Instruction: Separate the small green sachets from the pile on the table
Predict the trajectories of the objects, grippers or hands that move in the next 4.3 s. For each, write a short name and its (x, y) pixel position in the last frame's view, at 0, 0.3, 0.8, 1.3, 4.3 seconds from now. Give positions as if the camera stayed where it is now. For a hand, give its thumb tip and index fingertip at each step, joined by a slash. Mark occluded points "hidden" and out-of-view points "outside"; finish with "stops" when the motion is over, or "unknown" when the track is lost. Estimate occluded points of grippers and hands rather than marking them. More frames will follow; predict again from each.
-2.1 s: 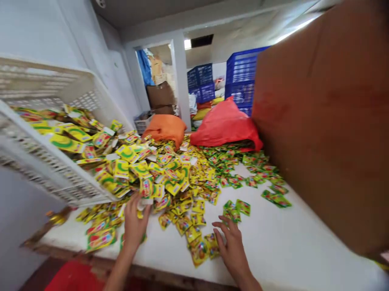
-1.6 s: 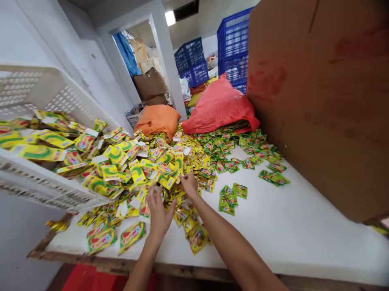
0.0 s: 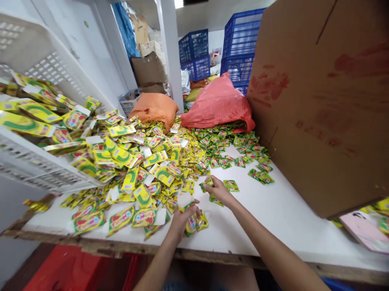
yellow-green printed carton: (190, 221) (200, 230) (207, 233) (211, 239) hidden
bunch of small green and yellow sachets: (207, 184) (204, 199) (209, 209) (212, 217) hidden
left hand: (197, 205)/(198, 203) (212, 215)/(212, 214) (220, 225)/(219, 223) (223, 227)/(224, 216) (155, 224)/(155, 200)
right hand: (204, 184)/(205, 181) (206, 197)/(202, 192) (212, 211)/(202, 210) (216, 215)/(215, 213) (250, 240)/(249, 234)

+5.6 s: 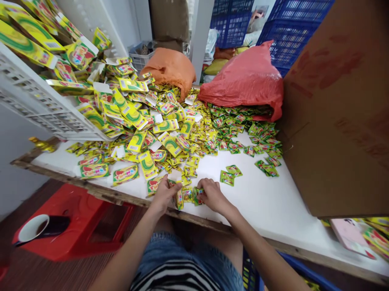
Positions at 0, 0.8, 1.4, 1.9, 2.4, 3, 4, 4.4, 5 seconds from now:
yellow-green printed carton: (177, 196) (196, 198) (196, 202) (196, 204) (196, 202) (195, 202) (195, 202) hidden hidden
yellow-green printed carton: (154, 187) (154, 187) (154, 187) (154, 187) (154, 187) (154, 187) (154, 187) (159, 185) (177, 206)
bunch of small green and yellow sachets: (196, 196) (203, 179) (205, 185) (198, 189) (198, 193) hidden hidden hidden hidden
left hand: (182, 182)/(178, 174) (208, 201)/(207, 193) (211, 201)/(210, 197) (211, 202)/(211, 197) (205, 200)/(201, 182) (197, 192)/(199, 190) (198, 197)/(200, 187) (162, 191)/(160, 177) (178, 189)/(181, 182)
right hand: (201, 195)/(198, 188) (202, 180)/(200, 175) (206, 182)/(206, 183) (200, 185)/(200, 184) (207, 194)/(206, 188) (203, 195)/(199, 192) (201, 197)/(201, 190) (274, 231)/(272, 220) (190, 197)/(185, 199)

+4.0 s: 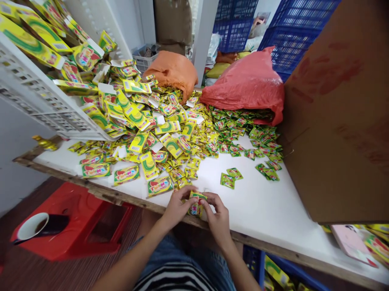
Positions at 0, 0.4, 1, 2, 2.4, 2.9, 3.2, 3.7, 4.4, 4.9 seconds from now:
yellow-green printed carton: (159, 186) (160, 186) (179, 208) (172, 198) (189, 201) (201, 208) (200, 208) (202, 208) (207, 212) (206, 212)
bunch of small green and yellow sachets: hidden hidden hidden (224, 177) (227, 179) (229, 182) (231, 184) (233, 202) (215, 189) (214, 192)
left hand: (199, 199)/(201, 189) (163, 192)/(161, 178) (180, 191)/(182, 183) (178, 184)/(178, 181) (199, 190)/(198, 186) (213, 198)/(212, 192) (212, 197)/(212, 193) (213, 198)/(213, 194) (223, 207)/(219, 197) (222, 212)/(220, 194)
right hand: (202, 199)/(202, 192) (275, 236)/(273, 224) (191, 198)/(186, 200) (225, 179)/(221, 180) (226, 183)/(226, 175) (227, 190)/(231, 177) (228, 193)/(231, 180) (232, 208)/(234, 196) (218, 190)/(217, 185) (216, 190)/(216, 186)

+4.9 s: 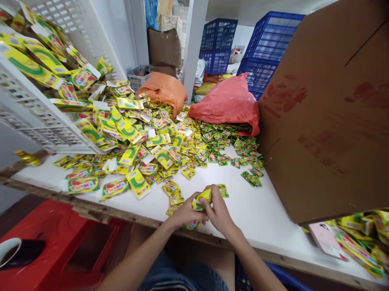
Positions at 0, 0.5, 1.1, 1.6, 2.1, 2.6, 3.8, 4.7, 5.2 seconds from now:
yellow-green printed carton: (194, 218) (193, 218) (196, 218) (196, 219) (197, 219) (197, 216) (192, 216) (194, 215) (261, 251)
left hand: (210, 219)/(208, 201) (210, 216)/(207, 205) (209, 217)/(208, 208) (210, 216)/(210, 204) (211, 218)/(209, 200) (209, 218)/(207, 200) (195, 207)/(198, 205) (195, 206)/(199, 204) (188, 208)/(186, 190)
right hand: (203, 198)/(204, 194) (201, 201)/(197, 199) (200, 199)/(199, 204) (207, 201)/(203, 194) (208, 204)/(206, 199) (204, 203)/(202, 209) (200, 209)/(197, 206) (204, 206)/(200, 206) (257, 236)/(253, 228)

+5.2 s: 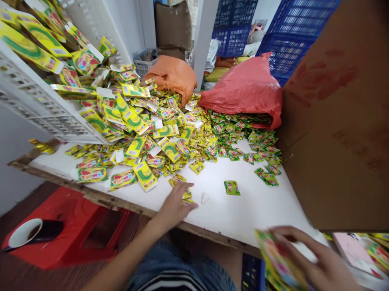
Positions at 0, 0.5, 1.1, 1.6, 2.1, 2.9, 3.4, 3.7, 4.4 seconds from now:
yellow-green printed carton: (145, 175) (144, 180) (167, 181) (160, 184) (166, 190) (179, 192) (199, 212) (200, 216) (199, 219)
small green sachet: (232, 188) (232, 188) (232, 188) (232, 188) (232, 188) (233, 189) (228, 186) (217, 196) (214, 205)
small yellow sachet: hidden hidden hidden (195, 181) (214, 168) (229, 187) (228, 186) (218, 195) (218, 203)
left hand: (195, 206)/(194, 187) (142, 180)/(157, 169) (179, 183)/(172, 176) (173, 180)/(169, 175) (177, 186)/(175, 179) (189, 192)/(186, 183) (212, 213)/(211, 209) (212, 219)/(211, 212) (212, 219)/(211, 217)
right hand: (274, 244)/(268, 234) (188, 191)/(187, 190) (182, 195)/(184, 184) (194, 181)/(190, 178) (216, 167)/(216, 168) (235, 186)/(237, 186) (224, 184)/(223, 180) (216, 194)/(217, 198) (213, 200)/(213, 205)

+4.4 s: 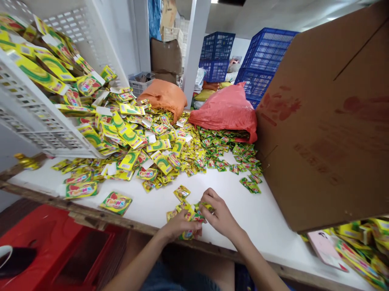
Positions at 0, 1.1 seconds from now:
yellow-green printed carton: (190, 226) (197, 221)
left hand: (202, 225)/(202, 225) (207, 221)/(207, 211)

